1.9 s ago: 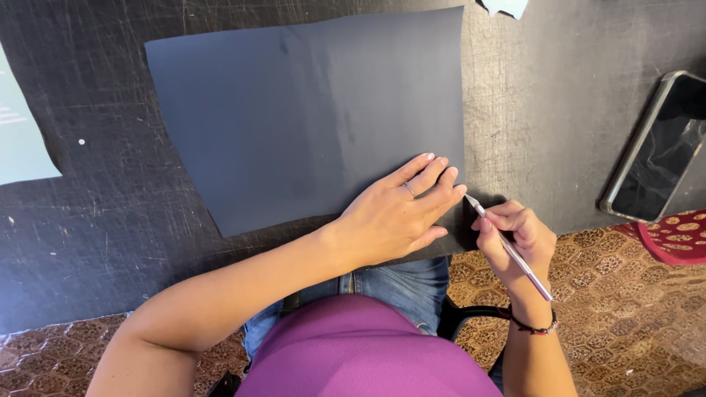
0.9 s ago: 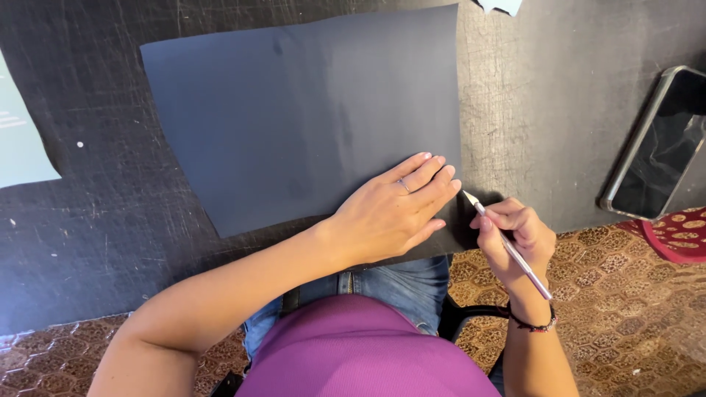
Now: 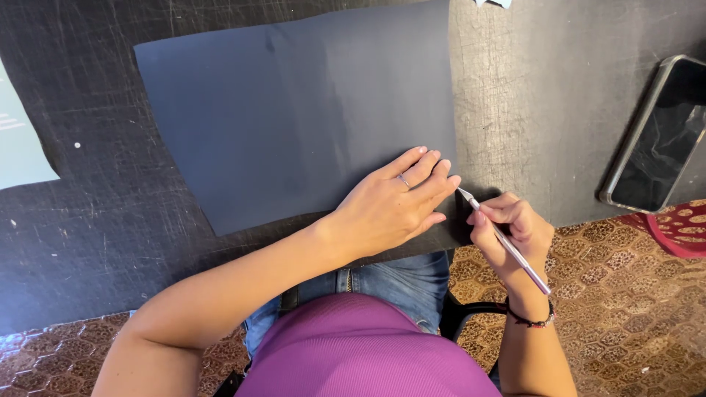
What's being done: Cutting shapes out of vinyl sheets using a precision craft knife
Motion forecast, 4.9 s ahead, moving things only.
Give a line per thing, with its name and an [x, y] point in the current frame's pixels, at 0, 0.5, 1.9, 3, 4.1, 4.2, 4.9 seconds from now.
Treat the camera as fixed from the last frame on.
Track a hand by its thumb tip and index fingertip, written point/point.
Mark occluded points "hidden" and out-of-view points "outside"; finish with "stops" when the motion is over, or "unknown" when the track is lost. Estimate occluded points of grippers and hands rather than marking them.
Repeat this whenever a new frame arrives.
dark grey vinyl sheet: [303, 117] [303, 117] [301, 117] [302, 117] [306, 112] [306, 113] [303, 142]
left hand: [447, 214]/[454, 178] [447, 212]/[457, 177] [448, 191]/[450, 181] [452, 187]/[450, 177] [462, 186]/[440, 191] [461, 186]/[441, 196] [428, 188]/[418, 184]

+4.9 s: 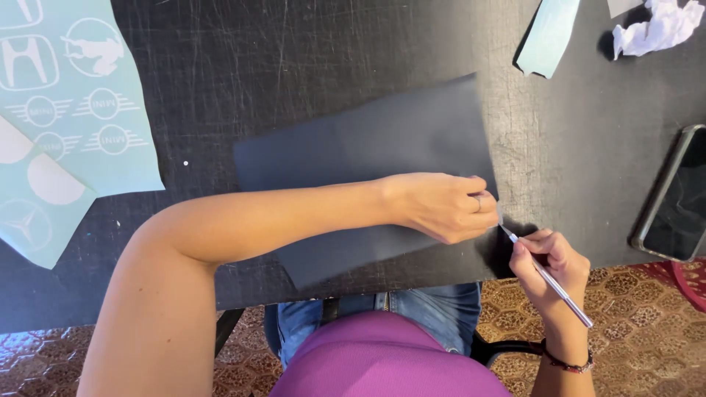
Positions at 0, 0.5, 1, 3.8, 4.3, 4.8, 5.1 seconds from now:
dark grey vinyl sheet: [373, 171] [362, 174] [359, 157] [368, 153] [370, 156] [372, 158] [368, 153]
silver craft knife: [546, 276] [556, 236] [498, 204] hidden hidden hidden outside
left hand: [481, 218]/[470, 214] [478, 222]/[464, 221] [459, 199]/[452, 203] [441, 209]/[449, 210] unknown
right hand: [517, 245]/[525, 254] [534, 199]/[524, 189] [478, 179]/[470, 167] unknown

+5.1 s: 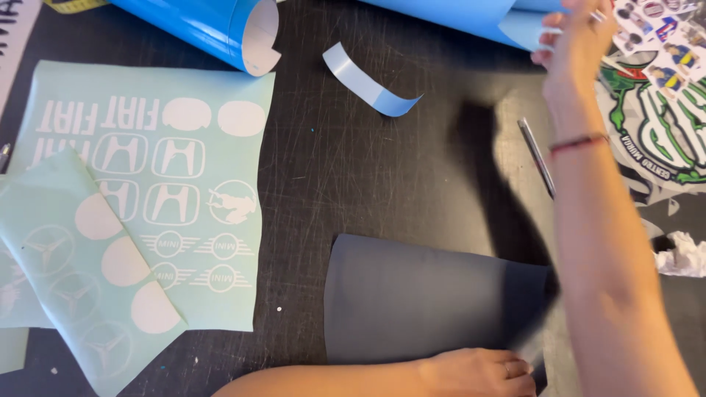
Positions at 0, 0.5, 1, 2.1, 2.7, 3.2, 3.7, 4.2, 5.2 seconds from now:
dark grey vinyl sheet: [436, 312] [443, 295] [441, 315] [437, 324] [452, 332] [446, 337] [462, 344] [453, 340] [453, 351]
silver craft knife: [585, 22] outside outside outside outside outside outside outside outside
left hand: [520, 383]/[523, 388] [546, 369]/[531, 378] outside/[536, 390] outside [539, 396]/[529, 385] outside/[545, 395] [583, 394]/outside [560, 382]/[520, 391] [559, 387]/outside
right hand: [583, 5]/[569, 4] [616, 379]/[605, 380] outside outside outside [561, 380]/outside outside [580, 391]/outside outside

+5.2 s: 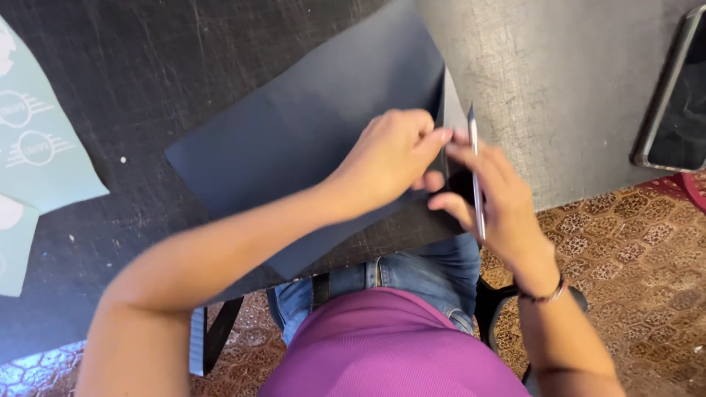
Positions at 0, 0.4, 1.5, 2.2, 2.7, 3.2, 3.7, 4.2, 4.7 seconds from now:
dark grey vinyl sheet: [325, 138] [380, 173] [426, 166] [421, 160] [416, 156] stops
silver craft knife: [478, 174] [469, 62] [436, 117] [412, 118] [418, 115] [414, 118] [408, 114] [412, 117] [427, 126]
left hand: [449, 135]/[430, 161] [419, 82]/[406, 47] [333, 68]/[309, 96] [338, 67]/[327, 79] [336, 61]/[320, 77] [335, 59]/[323, 77] stops
right hand: [432, 205]/[449, 150] [440, 65]/[476, 71] [403, 103]/[407, 105] [386, 104]/[405, 109] [388, 108]/[396, 102] [387, 109]/[404, 113] [385, 105]/[399, 105] [389, 105]/[402, 106] [399, 110]/[418, 114]

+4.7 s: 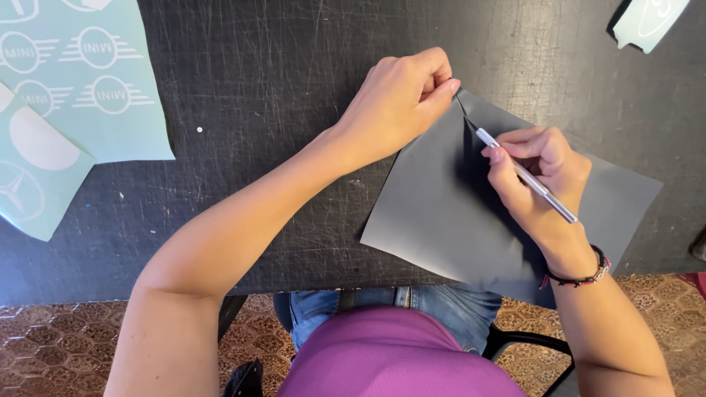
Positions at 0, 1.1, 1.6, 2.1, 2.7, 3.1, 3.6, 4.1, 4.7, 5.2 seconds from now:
dark grey vinyl sheet: [503, 203] [491, 204] [494, 208] [500, 218] [494, 193] [494, 194] [491, 193] [497, 195] [504, 199] [500, 202]
silver craft knife: [522, 171] [461, 207] [462, 207] [517, 168] [507, 141] [498, 120] [501, 120] [516, 146] [524, 148] [469, 173]
left hand: [455, 84]/[435, 99] [440, 115]/[405, 117] [450, 131]/[406, 123] [435, 173]/[421, 187] [412, 129]/[423, 105] [436, 163]/[450, 89] [439, 195]/[449, 81] [431, 199]/[453, 83] [434, 172]/[449, 85] [421, 140]/[445, 84]
right hand: [495, 148]/[514, 157] [438, 188]/[456, 195] [439, 189]/[451, 195] [497, 154]/[502, 156] [452, 142]/[491, 158] [445, 118]/[488, 139] [451, 124]/[487, 141] [464, 151]/[509, 168] [472, 154]/[517, 170] [416, 165]/[455, 185]

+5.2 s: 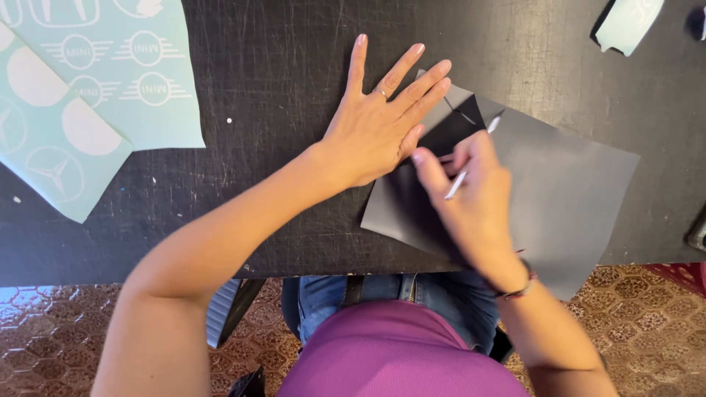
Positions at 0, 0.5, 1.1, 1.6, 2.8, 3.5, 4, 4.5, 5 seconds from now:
dark grey vinyl sheet: [502, 184] [504, 176] [509, 175] [505, 175] [508, 175] [509, 167] stops
silver craft knife: [472, 158] [466, 172] [480, 171] [443, 180] [458, 195] [435, 197] [487, 204] [499, 182] [490, 187]
left hand: [428, 131]/[449, 80] [431, 130]/[452, 78] [387, 153]/[431, 133] [394, 192]/[412, 154] [401, 233]/[419, 150] [400, 228]/[409, 166] [404, 243]/[411, 167] [430, 184]/[415, 160] [439, 138]/[429, 146]
right hand: [424, 152]/[460, 169] [435, 161]/[462, 185] [444, 165]/[466, 190] [400, 174]/[428, 194] [433, 190]/[452, 203] [410, 195]/[423, 220] [456, 205]/[479, 228] [464, 193]/[483, 202] [461, 184]/[478, 206]

